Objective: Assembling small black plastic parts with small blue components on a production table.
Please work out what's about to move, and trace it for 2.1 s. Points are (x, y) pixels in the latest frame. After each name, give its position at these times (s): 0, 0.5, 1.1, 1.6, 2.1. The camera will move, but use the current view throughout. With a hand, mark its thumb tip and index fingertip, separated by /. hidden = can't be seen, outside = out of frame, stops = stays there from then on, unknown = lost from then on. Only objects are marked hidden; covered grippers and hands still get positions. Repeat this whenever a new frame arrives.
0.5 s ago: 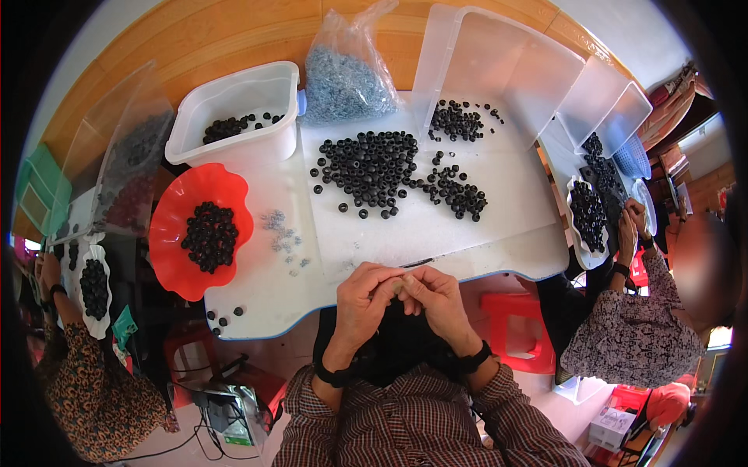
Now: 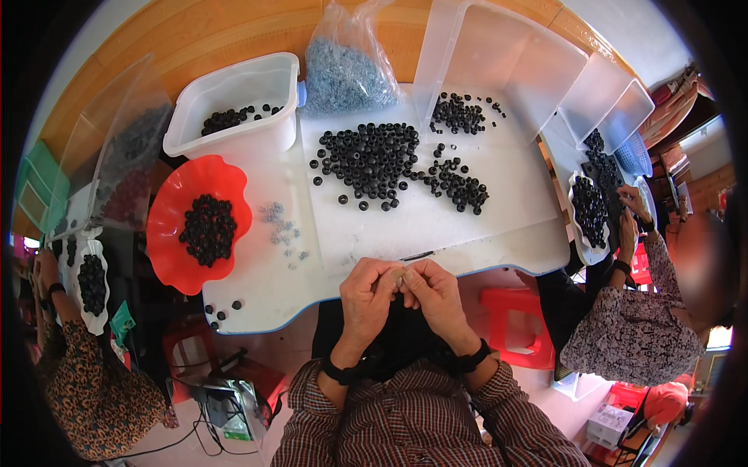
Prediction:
small translucent blue component: (400, 277) (404, 276) (408, 274) (421, 271) (422, 268)
left hand: (396, 270)/(399, 266) (398, 267)/(401, 265) (405, 264)/(407, 265) (412, 256)/(418, 260) (419, 252)/(425, 257)
right hand: (410, 271)/(401, 278) (413, 271)/(403, 279) (414, 274)/(411, 273) (426, 269)/(425, 266) (429, 267)/(428, 259)

